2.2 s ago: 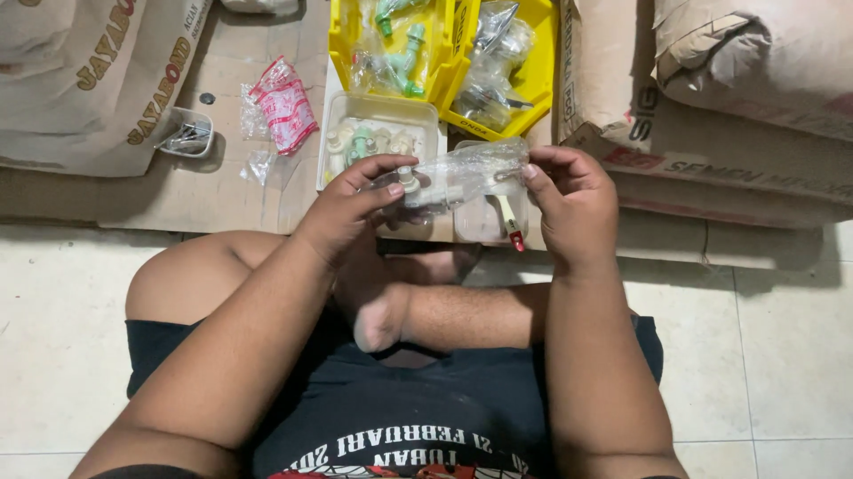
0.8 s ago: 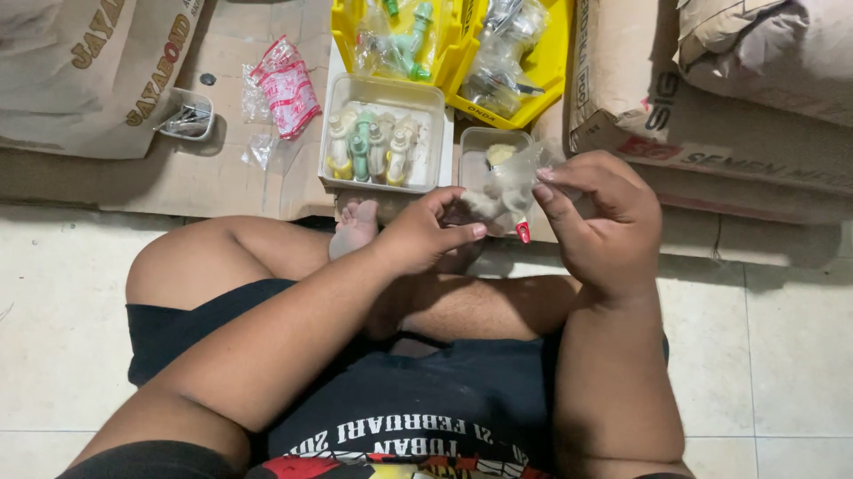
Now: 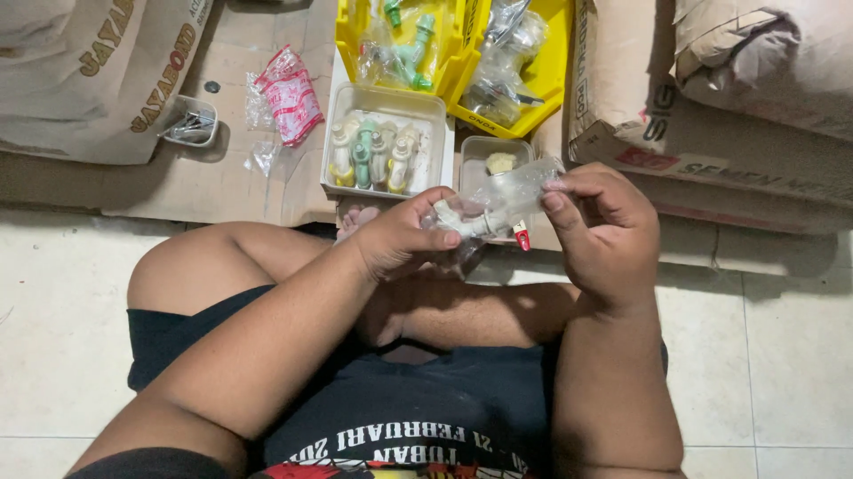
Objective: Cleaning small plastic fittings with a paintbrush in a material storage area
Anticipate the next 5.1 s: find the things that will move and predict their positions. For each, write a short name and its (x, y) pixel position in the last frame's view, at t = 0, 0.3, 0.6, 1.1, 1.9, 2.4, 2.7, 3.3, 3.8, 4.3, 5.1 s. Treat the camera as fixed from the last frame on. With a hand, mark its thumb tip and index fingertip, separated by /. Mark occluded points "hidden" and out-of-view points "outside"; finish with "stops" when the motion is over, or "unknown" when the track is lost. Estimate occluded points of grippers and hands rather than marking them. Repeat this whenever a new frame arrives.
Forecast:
white plastic tap in clear bag: (469, 224) (474, 219) (477, 209) (482, 221) (459, 214) (466, 208) (470, 205) (462, 208) (461, 216) (471, 219) (459, 218)
left hand: (465, 244)/(469, 219) (470, 231)/(449, 213) (468, 211)/(457, 188) (492, 248)/(493, 215) (461, 233)/(472, 200) (454, 219)/(479, 188) (460, 220)/(477, 186) (470, 227)/(461, 186) (465, 233)/(470, 192) (476, 223)/(475, 209) (465, 235)/(477, 202)
right hand: (548, 188)/(550, 187) (557, 184)/(559, 186) (577, 171)/(583, 172) (515, 192)/(533, 192) (499, 225)/(472, 198) (497, 209)/(488, 200) (496, 204)/(497, 187) (490, 210)/(487, 196) (490, 213)/(475, 208) (486, 214)/(495, 201) (487, 211)/(489, 186)

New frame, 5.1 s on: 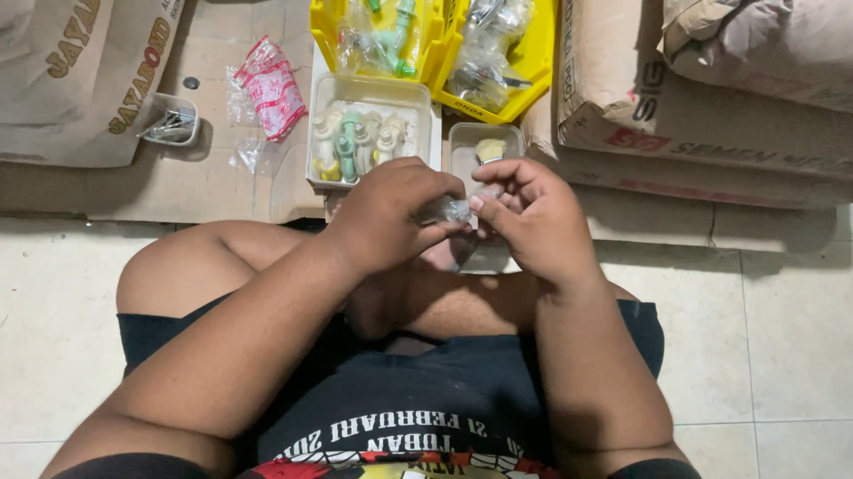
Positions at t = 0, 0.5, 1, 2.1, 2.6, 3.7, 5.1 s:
white plastic tap in clear bag: (448, 210) (434, 201) (444, 206) (451, 220) (444, 215) (455, 245) (423, 125)
left hand: (455, 228)/(465, 194) (459, 219)/(454, 184) (465, 224)/(462, 191) (460, 230)/(472, 209) (455, 230)/(459, 199) (463, 264)/(477, 232) (362, 121)/(352, 94)
right hand: (476, 202)/(478, 176) (465, 208)/(457, 190) (482, 197)/(485, 169) (477, 218)/(472, 197) (471, 208)/(469, 193) (477, 237)/(472, 228) (426, 137)/(437, 135)

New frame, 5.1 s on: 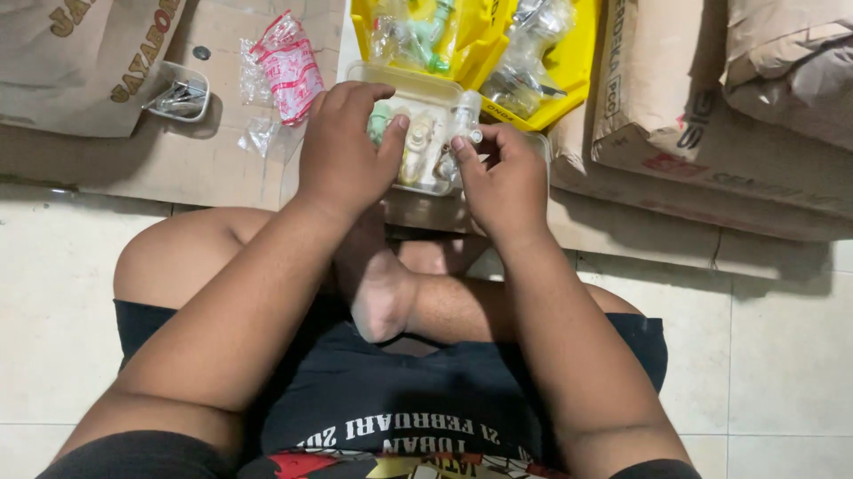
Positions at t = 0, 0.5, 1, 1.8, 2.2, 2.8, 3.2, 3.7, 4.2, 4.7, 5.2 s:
white plastic tap in clear bag: (461, 130) (435, 156) stops
green plastic tap in clear bag: (429, 32) (429, 32) (429, 32) (429, 32) (429, 32) (429, 32) (429, 32) (419, 22) (432, 9) outside (483, 137)
left hand: (398, 120)/(390, 90) (386, 145)/(383, 122) (386, 144)/(393, 111) (393, 170)/(411, 120) (396, 170)/(408, 119) (414, 173)/(409, 119) (420, 164)/(411, 110) (417, 104)/(413, 64) (422, 96)/(415, 68) (440, 59)/outside (466, 133)/(452, 81)
right hand: (460, 141)/(470, 140) (435, 151)/(446, 141) (439, 159)/(445, 132) (435, 143)/(436, 131) (467, 116)/(449, 131) (458, 134)/(454, 126) (451, 110)/(457, 99) (431, 32)/outside (433, 7)/outside outside (511, 148)/(545, 161)

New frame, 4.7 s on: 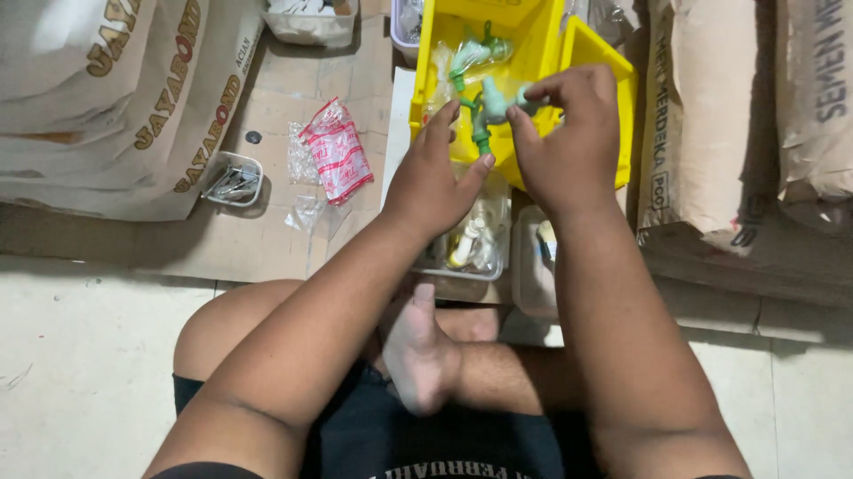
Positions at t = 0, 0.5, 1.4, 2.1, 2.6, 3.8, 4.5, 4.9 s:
green plastic tap in clear bag: (496, 104) (538, 241) (549, 271) (540, 284) (525, 295) (514, 307) (516, 315) (499, 323)
left hand: (489, 160)/(454, 102) (524, 245)/(509, 195) outside (527, 292)/(537, 267) (504, 300)/(518, 286) (498, 320)/(508, 297) (507, 330)/(517, 302) (508, 341)/(497, 293)
right hand: (515, 109)/(532, 96) (562, 248)/(596, 261) (580, 278)/(604, 288) (575, 300)/(576, 292) (544, 302)/(548, 292) (582, 301)/(584, 310) (567, 313)/(572, 299) (563, 318)/(573, 297)

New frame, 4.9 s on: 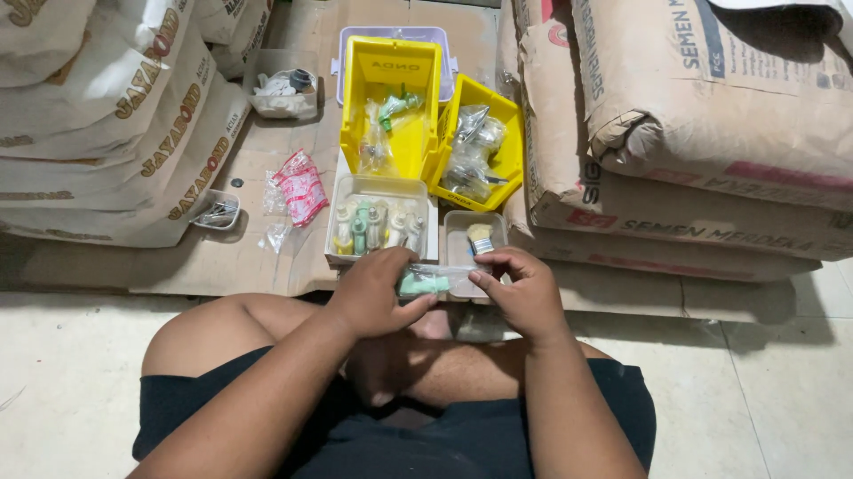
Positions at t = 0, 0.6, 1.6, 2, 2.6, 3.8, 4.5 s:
green plastic tap in clear bag: (421, 283) (427, 283) (440, 274) (464, 312) (460, 284) (458, 273) (464, 284)
left hand: (430, 298)/(418, 259) (433, 301)/(421, 264) (433, 291)/(431, 263) (469, 295)/(464, 266) (457, 265)/(460, 256) (448, 231)/(445, 205) (440, 224)/(435, 229)
right hand: (472, 274)/(476, 255) (467, 274)/(466, 257) (481, 264)/(490, 259) (474, 269)/(487, 245) (472, 267)/(481, 253) (453, 278)/(456, 262) (462, 271)/(464, 281)

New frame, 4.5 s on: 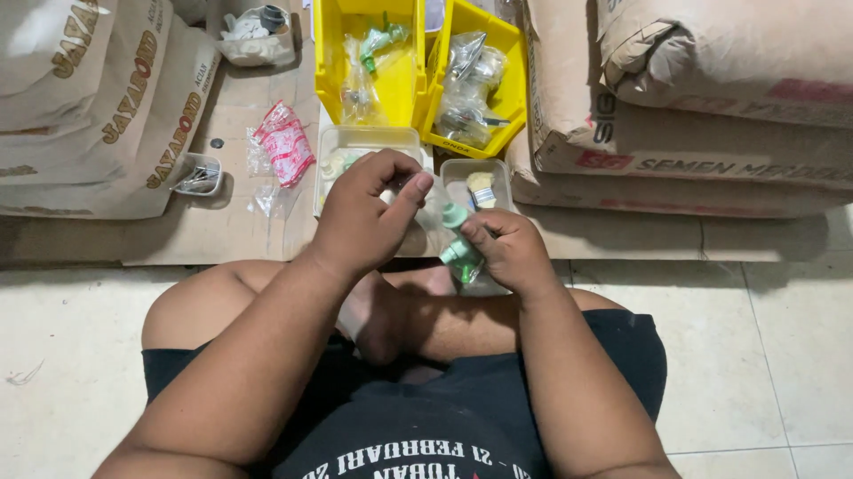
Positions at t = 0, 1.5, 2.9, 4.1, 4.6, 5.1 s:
green plastic tap in clear bag: (460, 239) (430, 197) (433, 203) (419, 183) (438, 197) (440, 210)
left hand: (426, 175)/(422, 181) (442, 214)/(421, 182) (423, 220)/(424, 190) (388, 183)/(384, 162) (413, 199)/(406, 184) (415, 218)/(413, 200)
right hand: (459, 225)/(461, 235) (454, 235)/(461, 211) (522, 197)/(527, 160) (527, 196)/(509, 195) (503, 219)/(488, 218) (485, 217)/(476, 219)

